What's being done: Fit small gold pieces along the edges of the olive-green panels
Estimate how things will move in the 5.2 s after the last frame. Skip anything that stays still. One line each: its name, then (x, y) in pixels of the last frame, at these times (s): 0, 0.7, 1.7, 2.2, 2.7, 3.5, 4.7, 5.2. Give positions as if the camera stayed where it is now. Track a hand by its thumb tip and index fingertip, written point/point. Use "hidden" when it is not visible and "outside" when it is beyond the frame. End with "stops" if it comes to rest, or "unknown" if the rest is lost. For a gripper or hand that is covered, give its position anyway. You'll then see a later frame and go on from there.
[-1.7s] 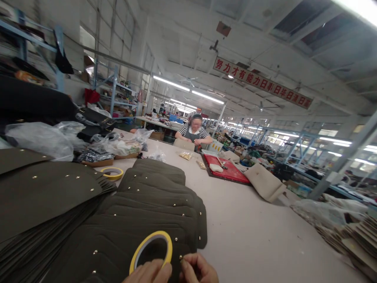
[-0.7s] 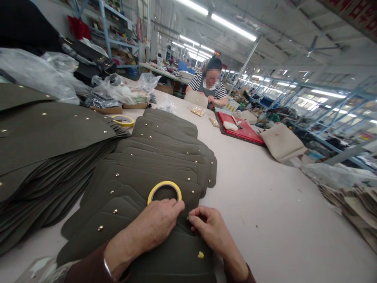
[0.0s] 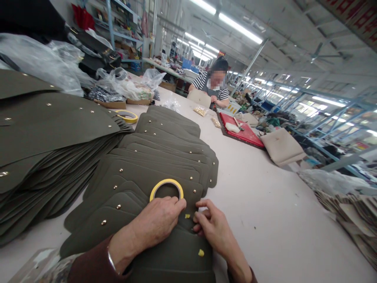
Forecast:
yellow tape roll: (167, 196) (166, 197) (172, 191) (176, 196) (175, 200) (169, 196) (170, 195) (168, 192)
left hand: (174, 211)/(180, 215) (176, 210)/(181, 214) (180, 207)/(194, 196) (183, 211)/(194, 199) (187, 219)/(186, 220) (178, 215)/(180, 218) (181, 208)/(190, 195) (179, 211)/(180, 222)
right hand: (195, 214)/(193, 210) (192, 215)/(192, 224) (190, 221)/(187, 225) (194, 211)/(187, 213) unknown

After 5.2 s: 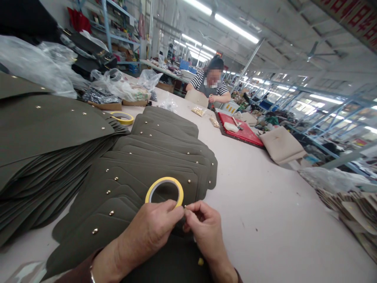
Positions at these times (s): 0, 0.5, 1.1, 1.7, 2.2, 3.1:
left hand: (175, 216)/(177, 227) (174, 211)/(175, 213) (171, 209)/(175, 213) (174, 211)/(184, 203) (175, 211)/(181, 208) (169, 207)/(173, 210)
right hand: (188, 209)/(187, 213) (187, 208)/(184, 213) (189, 212)/(186, 215) (188, 214)/(184, 215) (186, 212)/(179, 215) (188, 189)/(184, 192)

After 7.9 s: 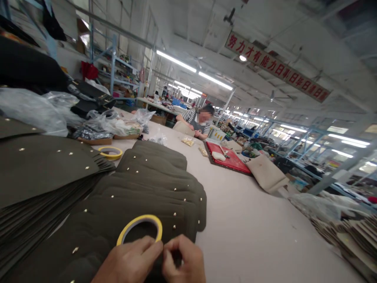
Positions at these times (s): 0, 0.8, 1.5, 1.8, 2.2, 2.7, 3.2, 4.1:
yellow tape roll: (140, 235) (147, 243) stops
left hand: (156, 251)/(157, 259) (157, 271)/(157, 275) (153, 267)/(157, 272) stops
right hand: (170, 252)/(165, 258) (175, 261)/(176, 270) (174, 258)/(176, 253) (177, 270)/(175, 277) (174, 265)/(174, 272) (176, 264)/(176, 275) (175, 268)/(176, 282) (177, 263)/(178, 274)

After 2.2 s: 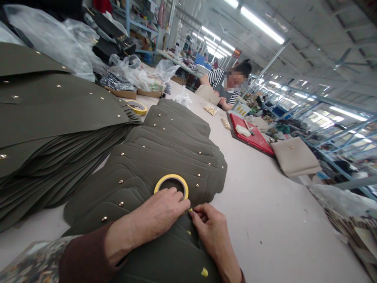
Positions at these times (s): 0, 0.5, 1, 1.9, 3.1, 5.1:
yellow tape roll: (171, 190) (171, 190) (171, 190) (172, 190) (176, 179) (173, 190)
left hand: (179, 209)/(180, 213) (179, 209)/(181, 213) (178, 209)/(182, 213) (179, 208)/(182, 213) (182, 201)/(185, 208) (179, 210)/(187, 213)
right hand: (194, 212)/(193, 217) (196, 212)/(195, 219) (195, 215)/(195, 224) (197, 212)/(196, 219) (191, 216)/(186, 221) (211, 199)/(207, 204)

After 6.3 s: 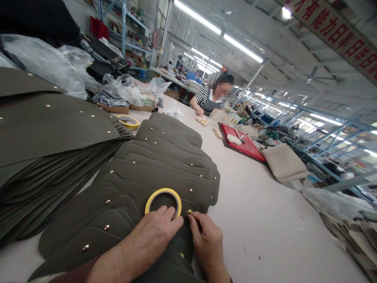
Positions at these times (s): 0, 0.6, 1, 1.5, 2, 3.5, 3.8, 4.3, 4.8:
yellow tape roll: (163, 206) (163, 197) (168, 208) (165, 204) (160, 194) (158, 198) (162, 190) (164, 201) (162, 200)
left hand: (171, 226)/(173, 231) (173, 215)/(183, 212) (182, 228)/(190, 206) (178, 223)/(176, 234) (167, 212)/(170, 215) (170, 215)/(171, 221) (171, 211)/(177, 212) (176, 218)/(184, 200) (173, 215)/(175, 223)
right hand: (194, 219)/(190, 217) (185, 231)/(182, 239) (187, 226)/(181, 221) (187, 224)/(184, 231) (190, 209)/(187, 214) (185, 215)/(181, 216) (182, 219)/(180, 225) (185, 219)/(178, 216) (187, 219)/(181, 223)

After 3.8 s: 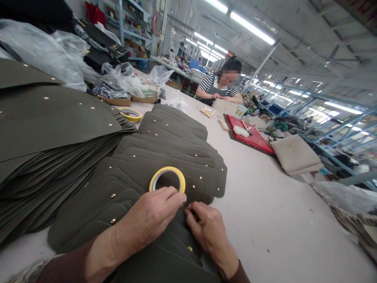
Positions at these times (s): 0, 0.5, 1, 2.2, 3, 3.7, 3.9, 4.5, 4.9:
yellow tape roll: (167, 184) (170, 195) (168, 195) (170, 197) (169, 192) (172, 196) (172, 195) (173, 189) (172, 191)
left hand: (178, 205)/(184, 206) (183, 213)/(192, 195) (180, 209)/(182, 217) (178, 217)/(180, 222) (180, 210)/(192, 202) (184, 214)/(189, 217) (184, 213)/(186, 222) (185, 205)/(186, 210) (184, 206)/(185, 211)
right hand: (189, 212)/(187, 218) (193, 213)/(185, 211) (195, 213)/(189, 217) (198, 203)/(199, 201) (193, 214)/(191, 218) (198, 216)/(190, 221) (198, 215)/(193, 220) (202, 194)/(201, 196) (197, 208)/(195, 213)

